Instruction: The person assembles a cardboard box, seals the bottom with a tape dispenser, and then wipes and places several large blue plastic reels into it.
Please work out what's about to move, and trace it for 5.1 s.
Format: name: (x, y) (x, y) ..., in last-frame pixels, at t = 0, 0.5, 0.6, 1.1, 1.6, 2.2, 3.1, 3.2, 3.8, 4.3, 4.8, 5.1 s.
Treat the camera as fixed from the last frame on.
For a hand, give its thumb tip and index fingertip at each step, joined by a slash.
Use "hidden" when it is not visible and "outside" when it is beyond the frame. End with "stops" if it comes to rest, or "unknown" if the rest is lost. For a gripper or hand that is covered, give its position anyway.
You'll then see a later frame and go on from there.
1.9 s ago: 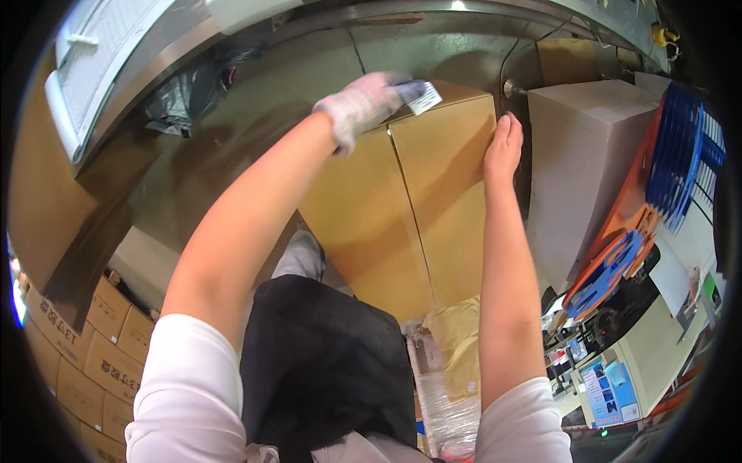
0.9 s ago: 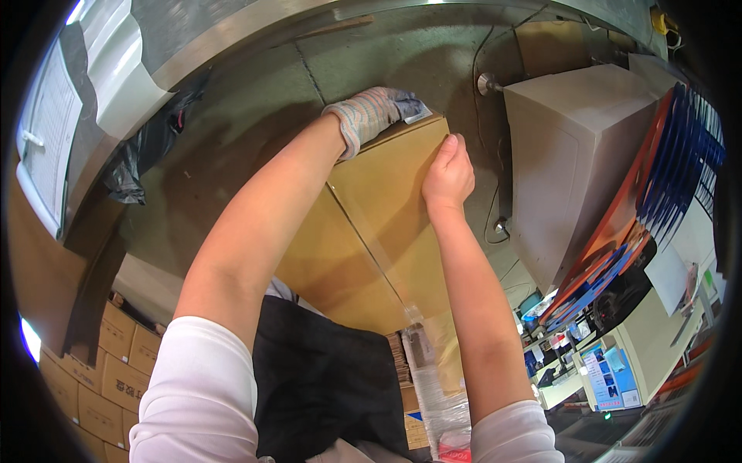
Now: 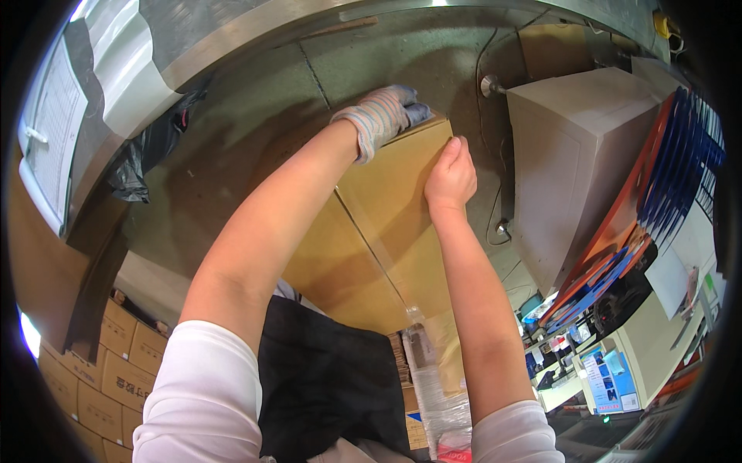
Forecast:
sealed brown cardboard box: (364, 231) (364, 231) (364, 231) (364, 231) (364, 231) (364, 231) (356, 220) (360, 221) (384, 263) stops
large blue plastic reel: (589, 289) (589, 289) (589, 289) (589, 289) (589, 289) (589, 289) (589, 289) (589, 289) (589, 289) (538, 380) outside outside
left hand: (425, 116)/(414, 101) (418, 114)/(418, 110) (419, 115)/(419, 111) (419, 114)/(419, 112) (423, 115)/(419, 113) (431, 120)/(424, 108) (279, 166)/(272, 172) (272, 161)/(271, 171) (386, 295)/(390, 272) (419, 403)/(422, 383) outside outside

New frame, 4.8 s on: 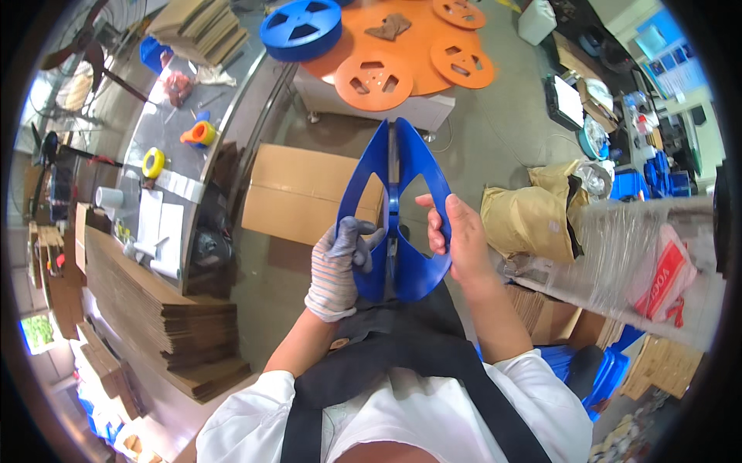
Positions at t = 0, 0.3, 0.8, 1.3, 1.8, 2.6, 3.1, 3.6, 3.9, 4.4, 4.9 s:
large blue plastic reel: (393, 208) (413, 251) (464, 218) (471, 220) (468, 267) (458, 244) (471, 232) (462, 264) (441, 249) (466, 248) (472, 269)
left hand: (349, 217)/(371, 231) (324, 263)/(362, 276) (503, 229)/(501, 229) (486, 250)/(473, 223) (472, 290)/(464, 278) (467, 251)/(470, 242) (494, 270)/(485, 229) (433, 290)/(442, 266) (438, 251)/(440, 226) (476, 268)/(470, 253) (458, 287)/(450, 288)
right hand: (453, 196)/(423, 202) (518, 230)/(468, 233) (474, 288)/(507, 246) (491, 276)/(498, 239) (523, 285)/(479, 287) (483, 269)/(477, 234) (495, 270)/(497, 255) (520, 261)/(511, 247) (476, 272)/(481, 246) (489, 284)/(468, 273) (523, 285)/(489, 290)

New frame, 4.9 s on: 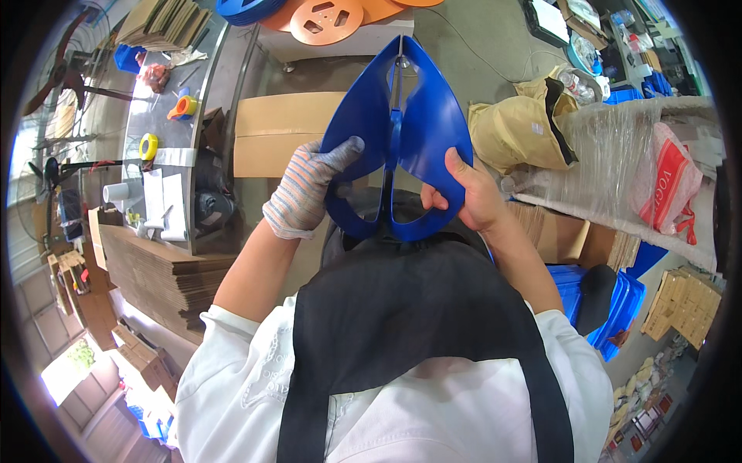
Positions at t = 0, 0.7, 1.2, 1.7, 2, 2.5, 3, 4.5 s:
large blue plastic reel: (397, 139) (391, 119) (398, 123) (378, 136) (388, 118) (403, 134) (395, 154) (564, 123)
left hand: (361, 142)/(367, 153) (378, 90)/(378, 88) (386, 167)/(385, 137) (333, 169)/(326, 141) (397, 139)/(397, 110) (392, 149)/(385, 124) (362, 149)/(365, 162) (438, 179)/(439, 175)
right hand: (453, 146)/(425, 161) (409, 159)/(423, 112) (428, 146)/(430, 131) (434, 134)/(430, 121) (395, 176)/(398, 154) (402, 167)/(396, 155) (438, 169)/(422, 184) (577, 126)/(573, 127)

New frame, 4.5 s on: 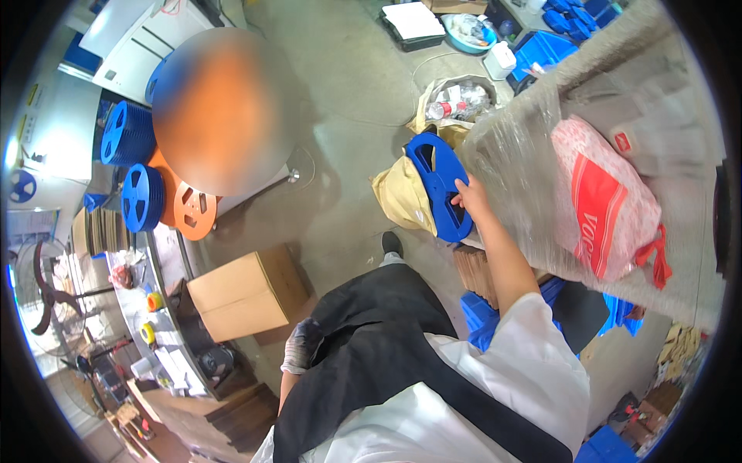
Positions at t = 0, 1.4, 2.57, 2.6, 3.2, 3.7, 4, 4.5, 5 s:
sealed brown cardboard box: (247, 294) (247, 294) (248, 299) (247, 300) (278, 295) (300, 310) (302, 310) (259, 350) (260, 422)
small white printed label: hidden hidden hidden hidden (232, 256) (287, 268) (262, 295) (196, 360) hidden
left hand: (320, 337)/(320, 332) (293, 374)/(298, 371) (213, 336)/(222, 339) (214, 337)/(223, 340) (228, 324)/(238, 322) (255, 350)/(270, 349) (271, 358)/(288, 356) (266, 417)/(277, 407) (345, 451)/(338, 434)
right hand: (457, 179)/(455, 179) (333, 245)/(336, 240) (282, 273)/(292, 262) (283, 273)/(293, 262) (340, 243)/(344, 243) (308, 200)/(313, 205) (295, 206)/(298, 209) (213, 237)/(219, 234) (149, 377)/(149, 372)

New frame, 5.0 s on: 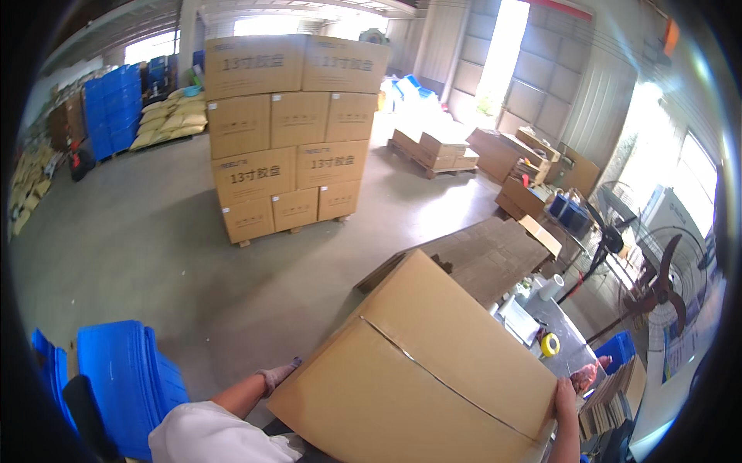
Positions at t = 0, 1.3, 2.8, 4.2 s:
sealed brown cardboard box: (417, 376) (164, 209) (150, 126) (207, 65)
left hand: (303, 360)/(315, 379) (121, 281)/(136, 290) (132, 138)/(137, 143) (195, 95)/(201, 98)
right hand: (559, 382)/(558, 384) (219, 169)/(224, 172) (186, 104)/(189, 106) (226, 43)/(229, 40)

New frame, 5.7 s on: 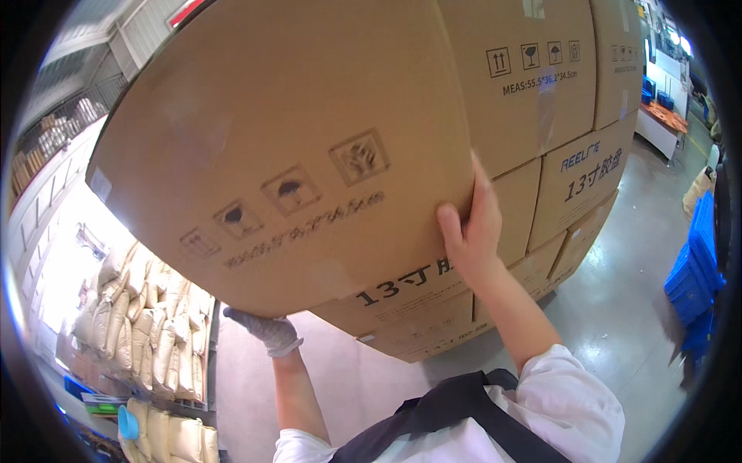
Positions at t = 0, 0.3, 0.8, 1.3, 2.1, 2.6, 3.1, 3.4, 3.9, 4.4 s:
sealed brown cardboard box: (296, 156) (304, 160) (300, 151) (303, 137) (303, 137) (303, 137) hidden hidden hidden hidden
small white printed label: (100, 185) (130, 145) (132, 141) (134, 143) (134, 143) hidden hidden hidden hidden hidden
left hand: (227, 313)/(229, 281) (240, 282)/(247, 253) (248, 270)/(261, 244) (291, 285)/(289, 266) (420, 420)/(413, 417) (535, 358)/(528, 354) (601, 233)/(595, 237) (633, 186)/(629, 189) (579, 214)/(580, 222) (580, 112)/(578, 117)
right hand: (439, 207)/(475, 152) (434, 163)/(470, 117) (435, 152)/(469, 106) (447, 186)/(463, 151) (570, 395)/(571, 386) (627, 374)/(626, 375) (651, 313)/(648, 315) (660, 265)/(658, 267) (652, 177)/(652, 179) (637, 160)/(637, 163)

